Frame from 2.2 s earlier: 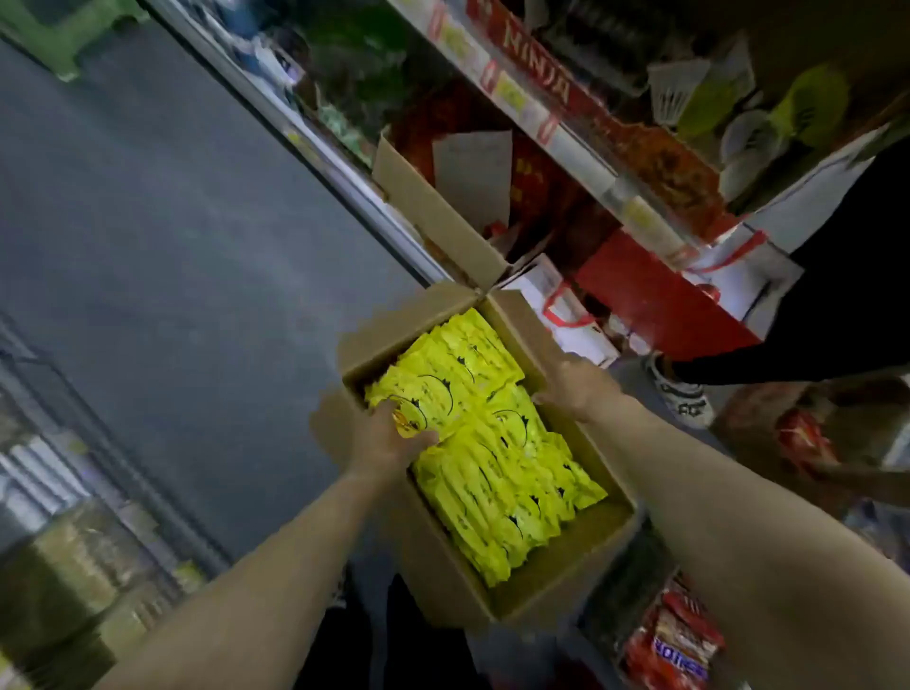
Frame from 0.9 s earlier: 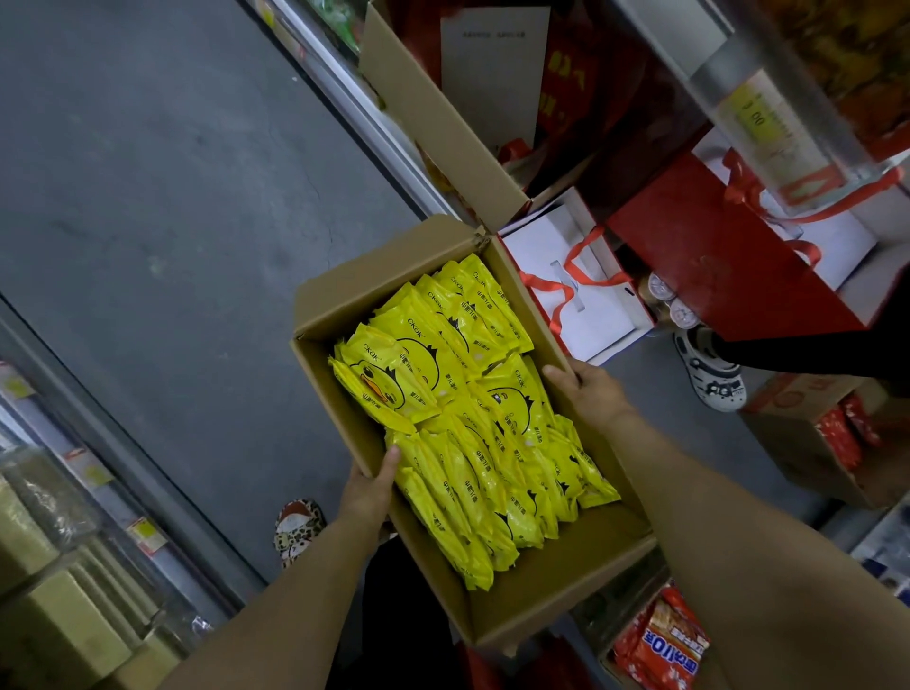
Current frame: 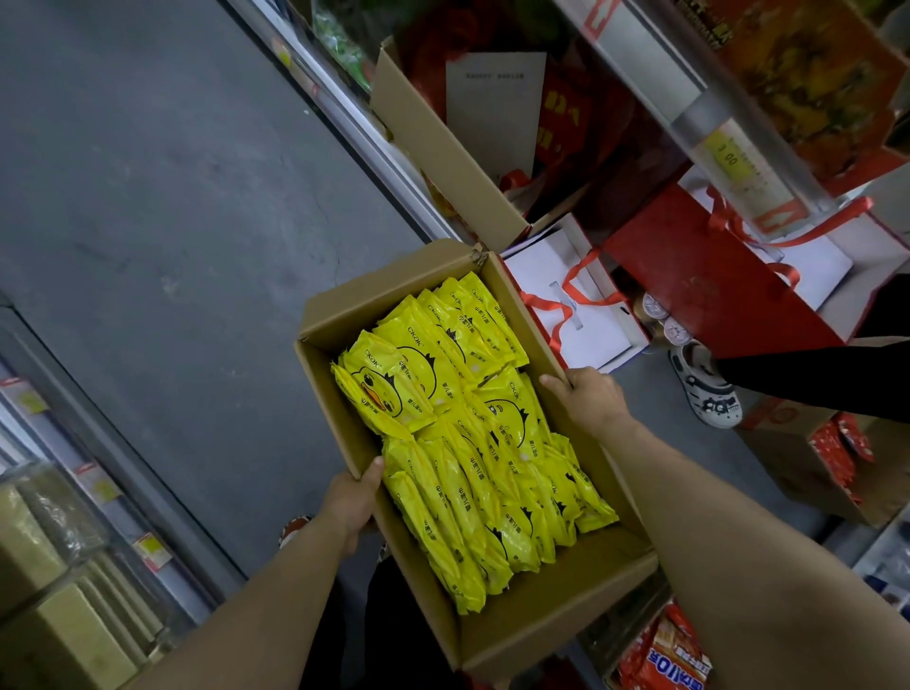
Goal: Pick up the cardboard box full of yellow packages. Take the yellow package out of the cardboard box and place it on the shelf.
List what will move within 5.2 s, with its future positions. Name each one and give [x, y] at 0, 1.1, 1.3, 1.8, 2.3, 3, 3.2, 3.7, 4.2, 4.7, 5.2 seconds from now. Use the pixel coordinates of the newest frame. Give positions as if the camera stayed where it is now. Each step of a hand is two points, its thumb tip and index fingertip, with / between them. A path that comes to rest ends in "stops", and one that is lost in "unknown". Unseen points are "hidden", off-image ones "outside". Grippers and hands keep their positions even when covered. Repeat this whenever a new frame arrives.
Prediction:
open cardboard box of yellow packages: [476, 452] [172, 261] [23, 157] outside outside outside outside outside stops
left hand: [382, 456]/[385, 473] outside outside outside outside outside outside outside outside outside outside
right hand: [541, 377]/[563, 401] [168, 115]/[193, 141] outside outside outside outside outside outside outside outside outside

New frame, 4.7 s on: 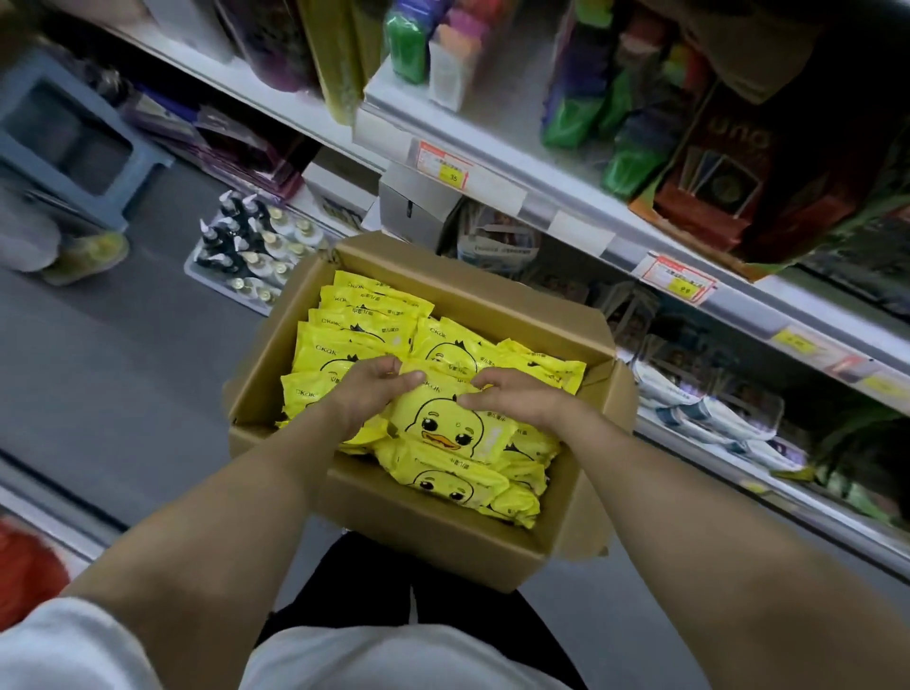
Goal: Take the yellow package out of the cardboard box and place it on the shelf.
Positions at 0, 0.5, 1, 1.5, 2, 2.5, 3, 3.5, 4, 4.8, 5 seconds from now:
yellow duck-print package: [449, 423] [460, 401] [430, 411] [480, 378] [600, 204] outside outside outside outside outside outside
yellow duck-print package: hidden hidden [335, 420] [347, 368] [394, 233] outside outside outside outside outside outside
left hand: [424, 376]/[406, 391] [345, 366]/[339, 360] [328, 440]/[337, 395] [364, 344]/[360, 318] [424, 264]/[437, 238] outside outside outside outside outside outside
right hand: [455, 399]/[464, 393] [449, 384]/[489, 363] [404, 399]/[463, 387] [460, 388]/[476, 380] [599, 245]/[611, 221] outside outside outside outside outside outside

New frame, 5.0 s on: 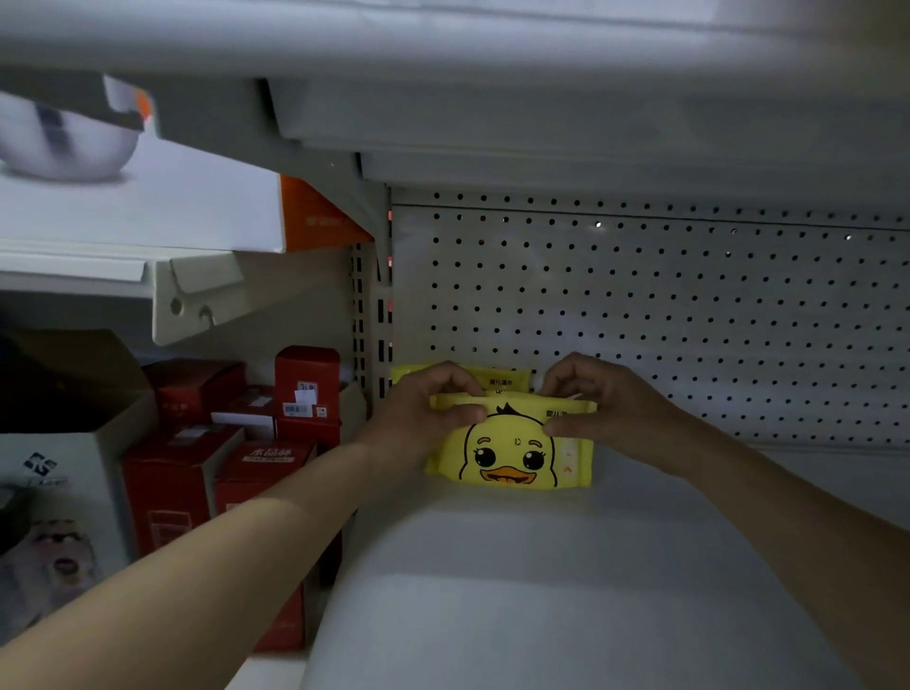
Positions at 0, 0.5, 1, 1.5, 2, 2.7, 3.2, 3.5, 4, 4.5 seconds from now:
yellow duck-print package: [512, 442] [473, 413] [466, 411] stops
left hand: [484, 412]/[478, 399] [448, 387]/[438, 380] [438, 393]/[437, 357] [451, 380]/[436, 340] [593, 616]/[517, 489] unknown
right hand: [546, 434]/[545, 398] [526, 404]/[533, 392] [501, 407]/[505, 366] [522, 415]/[533, 366] [710, 647]/[676, 512] unknown

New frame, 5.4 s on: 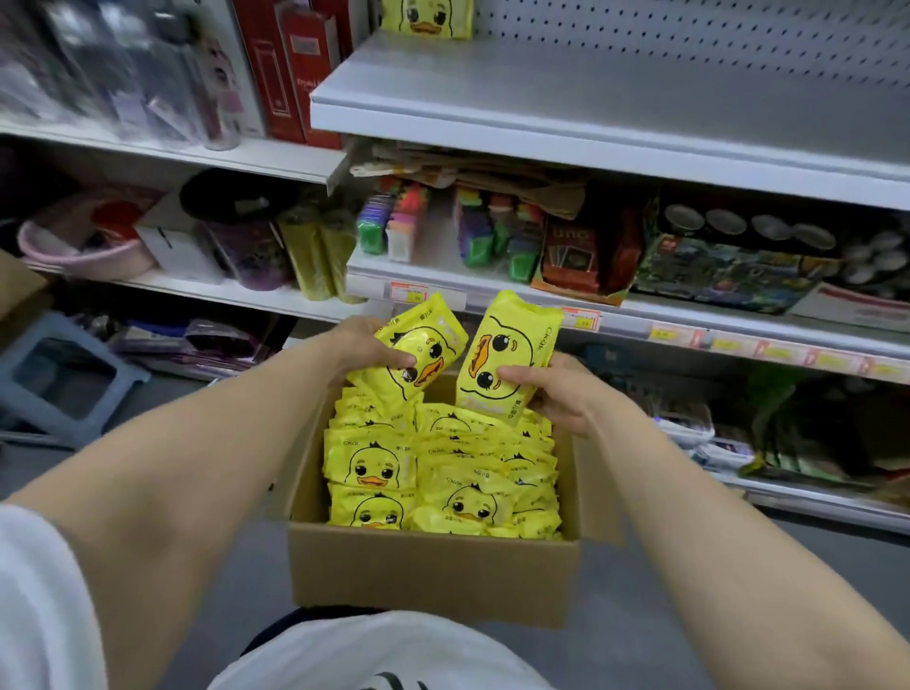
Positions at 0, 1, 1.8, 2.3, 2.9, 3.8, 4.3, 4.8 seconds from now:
yellow duck-print package: [412, 353] [408, 55] [428, 15] outside outside hidden hidden hidden
yellow duck-print package: [508, 356] [513, 53] [481, 35] [449, 28] [438, 35] [430, 15] stops
left hand: [416, 367]/[410, 349] [409, 50]/[405, 13] [425, 22]/outside outside [418, 6]/outside [406, 30]/outside [436, 86]/[424, 27] [425, 318]/[421, 268]
right hand: [496, 379]/[496, 363] [506, 49]/[514, 27] [475, 29]/[475, 8] [442, 17]/outside [455, 19]/outside [443, 35]/outside [468, 82]/[484, 23] [462, 320]/[470, 276]

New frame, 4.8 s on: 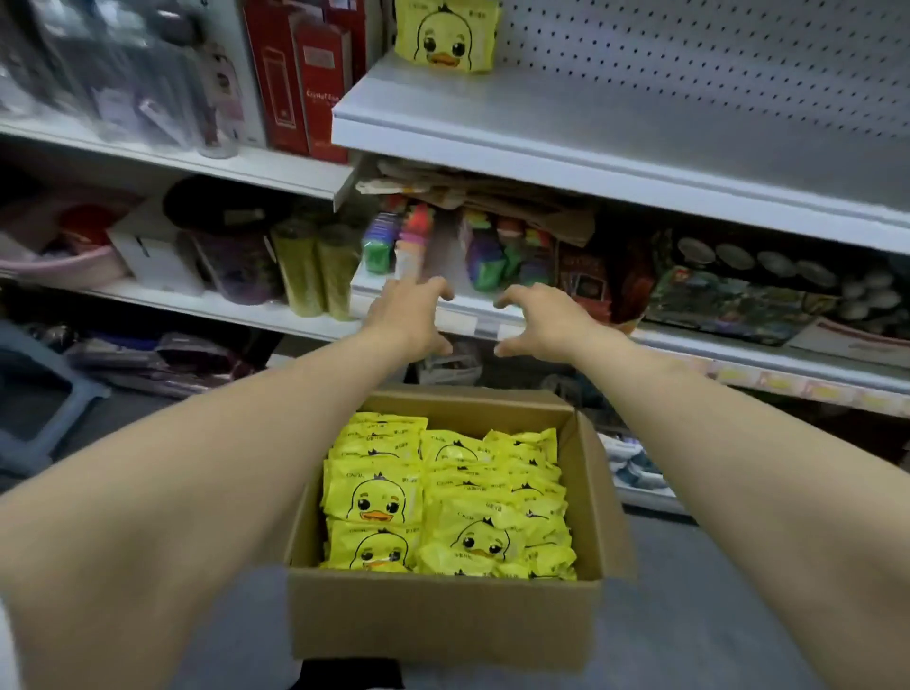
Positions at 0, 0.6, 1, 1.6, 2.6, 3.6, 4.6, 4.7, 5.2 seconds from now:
yellow duck-print package: [374, 494] [374, 494] [379, 489] [386, 496] [422, 217] [435, 42] outside outside hidden
yellow duck-print package: [478, 534] [478, 534] [471, 528] [482, 504] [544, 185] [550, 49] [455, 56] [445, 53] [439, 45]
left hand: [452, 349]/[447, 295] [396, 484]/[390, 451] [392, 491]/[387, 461] [388, 479]/[377, 459] [422, 230]/[426, 206] [445, 47]/[446, 18] outside outside [430, 15]/outside
right hand: [492, 353]/[497, 304] [469, 515]/[475, 492] [482, 532]/[482, 497] [489, 482]/[501, 470] [545, 213]/[549, 183] [552, 44]/[565, 33] [462, 52]/[469, 21] [450, 47]/[458, 13] [465, 43]/outside

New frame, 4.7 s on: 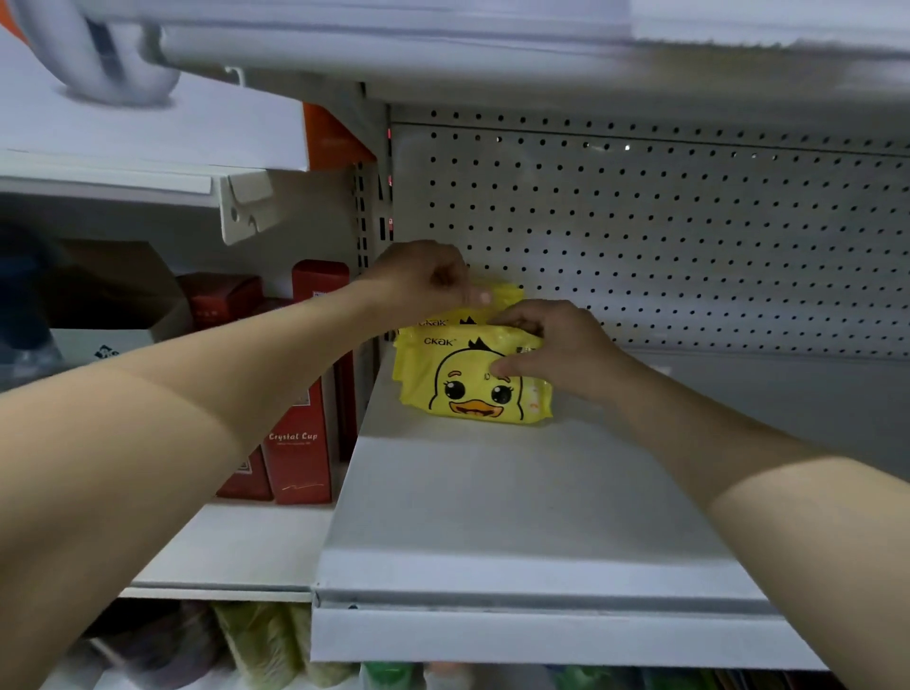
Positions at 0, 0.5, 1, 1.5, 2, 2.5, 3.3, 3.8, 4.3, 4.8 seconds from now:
yellow duck-print package: [476, 376] [469, 370] [463, 351] stops
yellow duck-print package: hidden hidden hidden outside outside outside outside outside [534, 652] [455, 414]
yellow duck-print package: hidden hidden hidden outside outside outside outside outside [844, 679] [617, 464]
left hand: [489, 297]/[465, 291] [459, 351]/[437, 299] [560, 689]/[516, 541] outside outside outside outside outside outside/[515, 620] [457, 421]/[444, 366]
right hand: [488, 376]/[490, 329] [511, 372]/[526, 304] outside/[632, 576] outside outside outside outside outside outside/[866, 602] [653, 462]/[642, 422]

